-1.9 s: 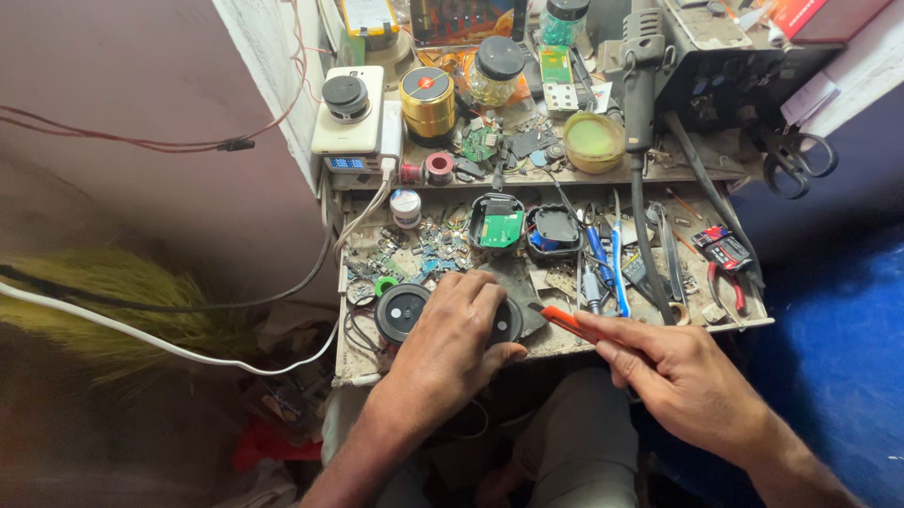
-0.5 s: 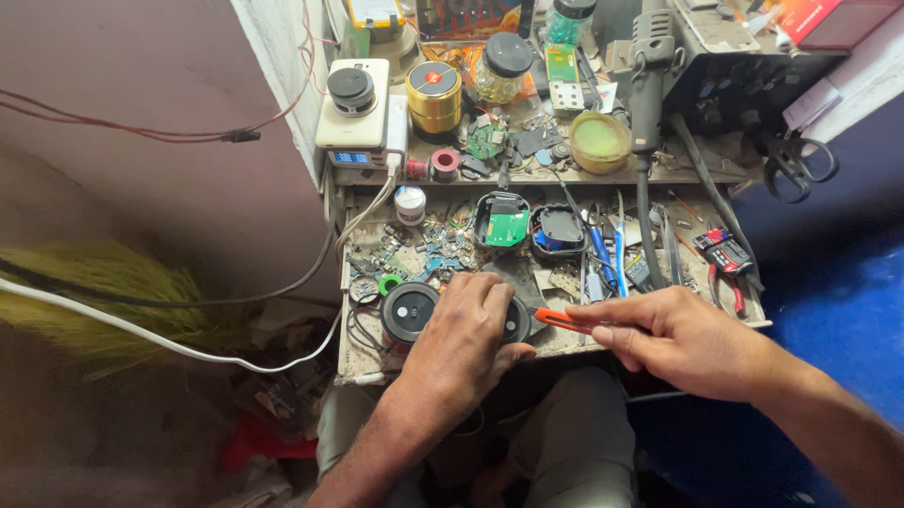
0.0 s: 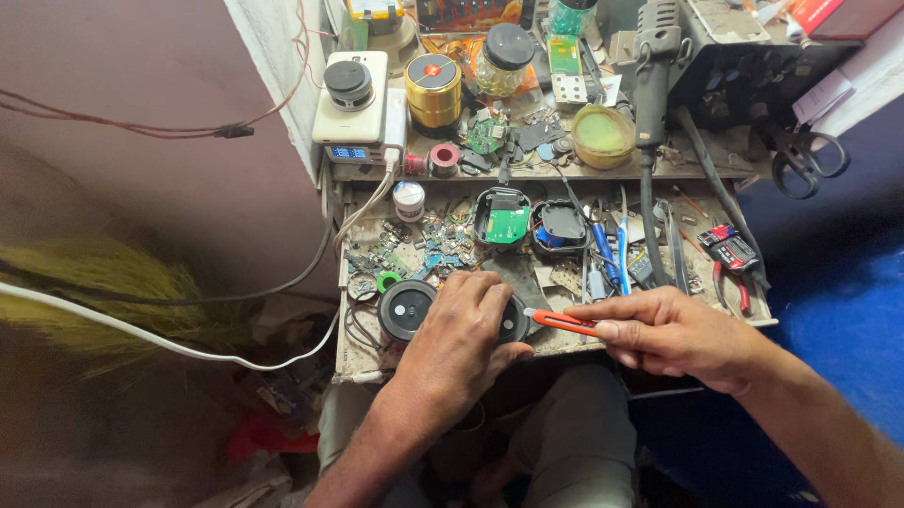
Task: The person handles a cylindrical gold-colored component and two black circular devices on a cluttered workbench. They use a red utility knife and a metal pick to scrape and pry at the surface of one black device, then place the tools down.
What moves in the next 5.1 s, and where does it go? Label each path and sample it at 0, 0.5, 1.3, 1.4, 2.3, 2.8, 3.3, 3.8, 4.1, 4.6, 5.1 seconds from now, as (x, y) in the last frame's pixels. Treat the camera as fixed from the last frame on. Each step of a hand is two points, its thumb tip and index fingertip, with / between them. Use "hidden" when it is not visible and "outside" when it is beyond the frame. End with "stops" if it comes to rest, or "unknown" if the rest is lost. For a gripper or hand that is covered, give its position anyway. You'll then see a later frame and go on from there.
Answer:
left hand: (525, 356)/(507, 293) (525, 360)/(526, 302) (523, 356)/(512, 280) (524, 356)/(513, 281) (520, 357)/(513, 285) (522, 357)/(513, 289) stops
right hand: (606, 335)/(568, 315) (598, 368)/(562, 321) (598, 353)/(568, 311) (598, 354)/(565, 310) (601, 332)/(564, 318) (595, 372)/(562, 328) (603, 353)/(576, 311) (598, 342)/(566, 318) (600, 338)/(565, 320) (607, 345)/(576, 319) (603, 346)/(568, 318)

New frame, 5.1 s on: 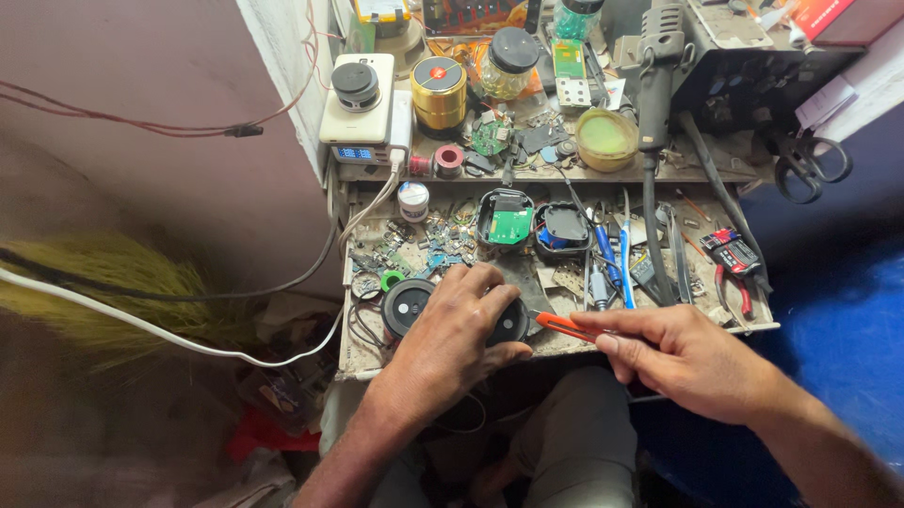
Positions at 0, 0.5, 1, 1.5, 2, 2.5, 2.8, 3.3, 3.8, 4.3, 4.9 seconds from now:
right hand: (603, 346)/(569, 318) (600, 341)/(566, 323) (593, 366)/(565, 329) (592, 383)/(562, 330) (595, 353)/(570, 322) (600, 334)/(564, 324) (598, 337)/(562, 323) (600, 357)/(567, 318) (609, 339)/(575, 316) (602, 331)/(567, 316) (602, 330)/(564, 321)

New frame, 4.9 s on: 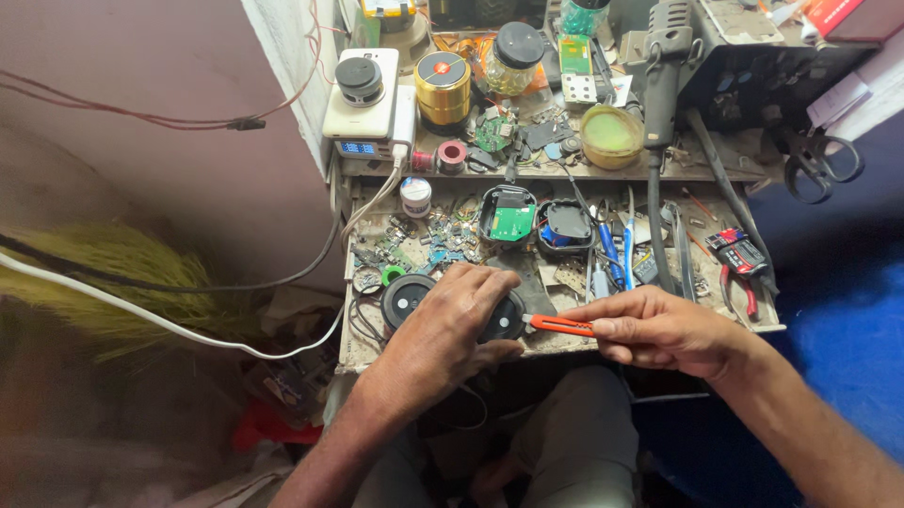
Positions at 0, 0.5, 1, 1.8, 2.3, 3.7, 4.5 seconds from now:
red utility knife: (573, 327) (573, 331) (568, 338) (631, 318) (585, 314) (578, 306) (578, 306)
flat metal pick: hidden hidden hidden hidden hidden (691, 247) (659, 344)
left hand: (514, 354)/(515, 277) (513, 356)/(514, 286) (514, 357)/(517, 292) (534, 346)/(507, 304) (535, 326)/(512, 312) (521, 351)/(510, 310) (519, 354)/(509, 311)
right hand: (602, 329)/(564, 319) (604, 344)/(569, 320) (592, 371)/(567, 330) (623, 334)/(624, 298) (573, 329)/(582, 303) (690, 311)/(666, 271) (608, 340)/(599, 331)

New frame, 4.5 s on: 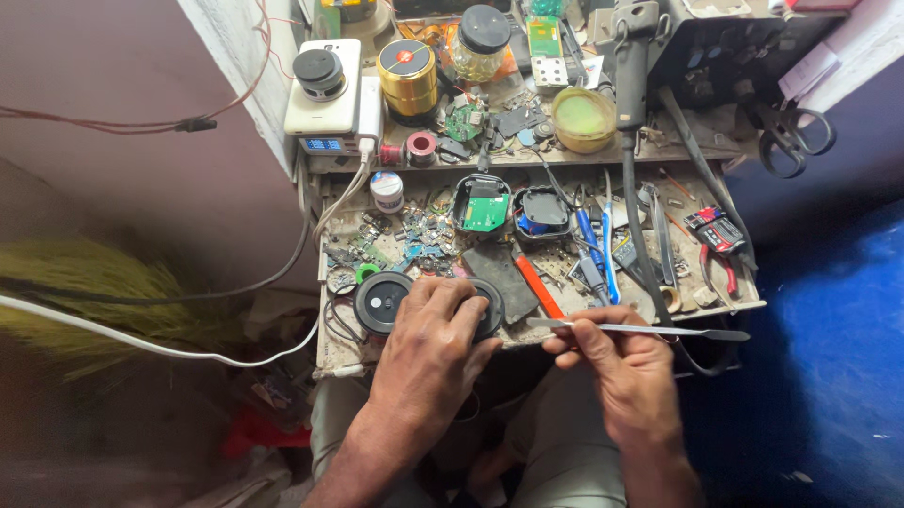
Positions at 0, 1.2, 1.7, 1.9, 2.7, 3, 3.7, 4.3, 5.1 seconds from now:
flat metal pick: (636, 329) (593, 343) (583, 373) (583, 374) (611, 281) (504, 283) (506, 259) (486, 290) (481, 270)
left hand: (494, 348)/(482, 305) (495, 346)/(484, 306) (491, 333)/(488, 289) (469, 311)/(504, 286) (459, 319)/(486, 294) (458, 320)/(486, 290) (482, 349)/(440, 249) (478, 350)/(441, 246) (477, 350)/(428, 246)
right hand: (585, 328)/(576, 320) (532, 328)/(536, 317) (524, 333)/(527, 327) (523, 332)/(527, 324) (551, 273)/(539, 275) (510, 301)/(505, 289) (486, 293)/(485, 295) (480, 315)/(486, 310) (469, 291)/(474, 281)

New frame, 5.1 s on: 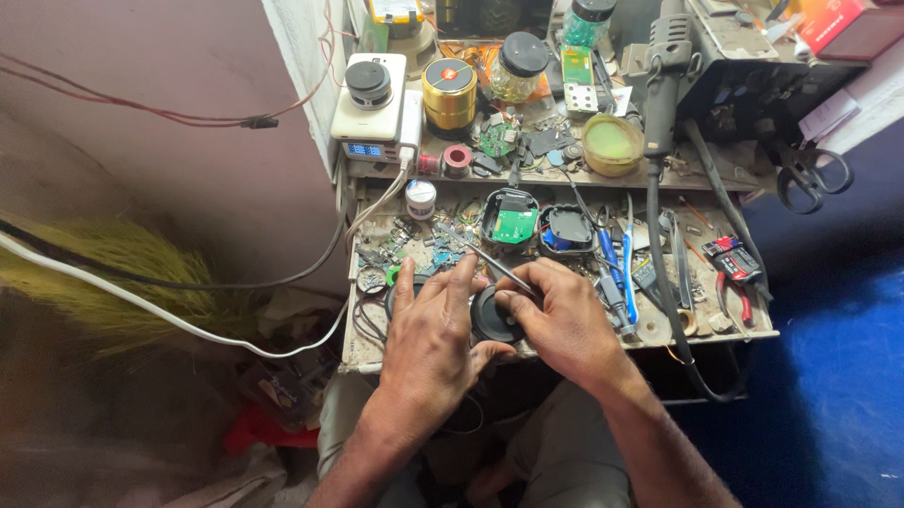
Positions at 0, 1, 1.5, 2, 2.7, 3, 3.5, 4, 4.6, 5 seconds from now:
flat metal pick: (514, 278) (522, 283) (527, 293) (529, 283) (532, 274) (533, 270) (552, 279) (571, 293) (521, 324) (521, 324)
left hand: (507, 354)/(470, 251) (507, 352)/(470, 261) (505, 356)/(471, 252) (505, 353)/(472, 249) (505, 349)/(478, 254) (508, 351)/(490, 283) (523, 335)/(507, 333) (515, 333)/(500, 330) (504, 331)/(495, 323) (493, 322)/(484, 313)
right hand: (502, 297)/(506, 288) (523, 307)/(515, 277) (535, 316)/(532, 285) (531, 320)/(529, 289) (528, 313)/(531, 284) (531, 305)/(540, 272) (541, 297)/(553, 283) (555, 312)/(567, 290) (499, 352)/(535, 271) (493, 353)/(540, 269)

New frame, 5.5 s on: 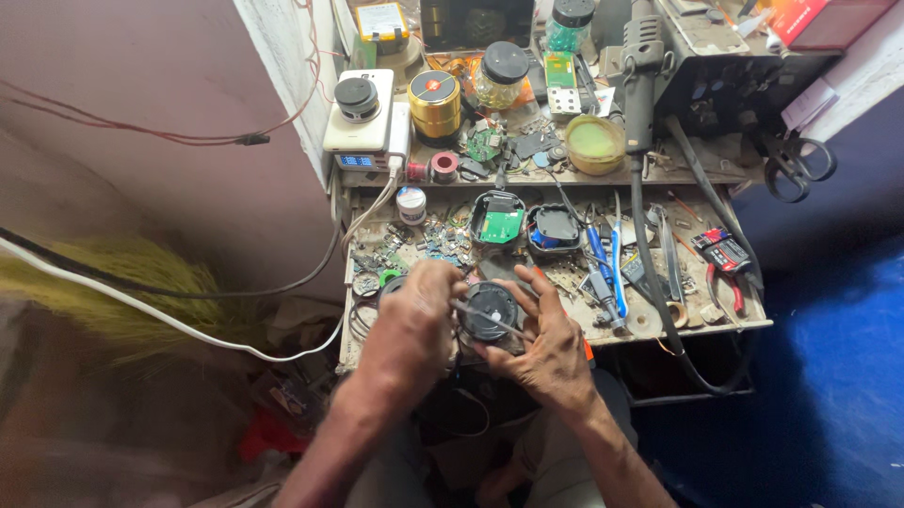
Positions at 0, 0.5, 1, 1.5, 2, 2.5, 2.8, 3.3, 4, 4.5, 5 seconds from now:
flat metal pick: (501, 323) (521, 322) (623, 322) (646, 313) (608, 254) (643, 262) (624, 249) (573, 258) (551, 250) stops
black rubber ring strip: (463, 274) (475, 255) (571, 296) (605, 288) hidden hidden hidden hidden hidden hidden hidden
left hand: (454, 298)/(454, 282) (460, 286)/(451, 276) (540, 349)/(543, 321) (565, 352)/(573, 326) (458, 341)/(457, 310) (481, 340)/(466, 300) (500, 346)/(471, 270) (504, 341)/(469, 254) (500, 341)/(465, 249) stops
right hand: (480, 349)/(520, 266) (503, 350)/(537, 275) (572, 341)/(564, 332) (602, 324)/(599, 320) (608, 270)/(611, 276) (639, 246)/(625, 258) (593, 249)/(556, 274) (526, 267)/(522, 264) (515, 265)/(511, 271) (521, 259)/(511, 267) (508, 261)/(505, 266)

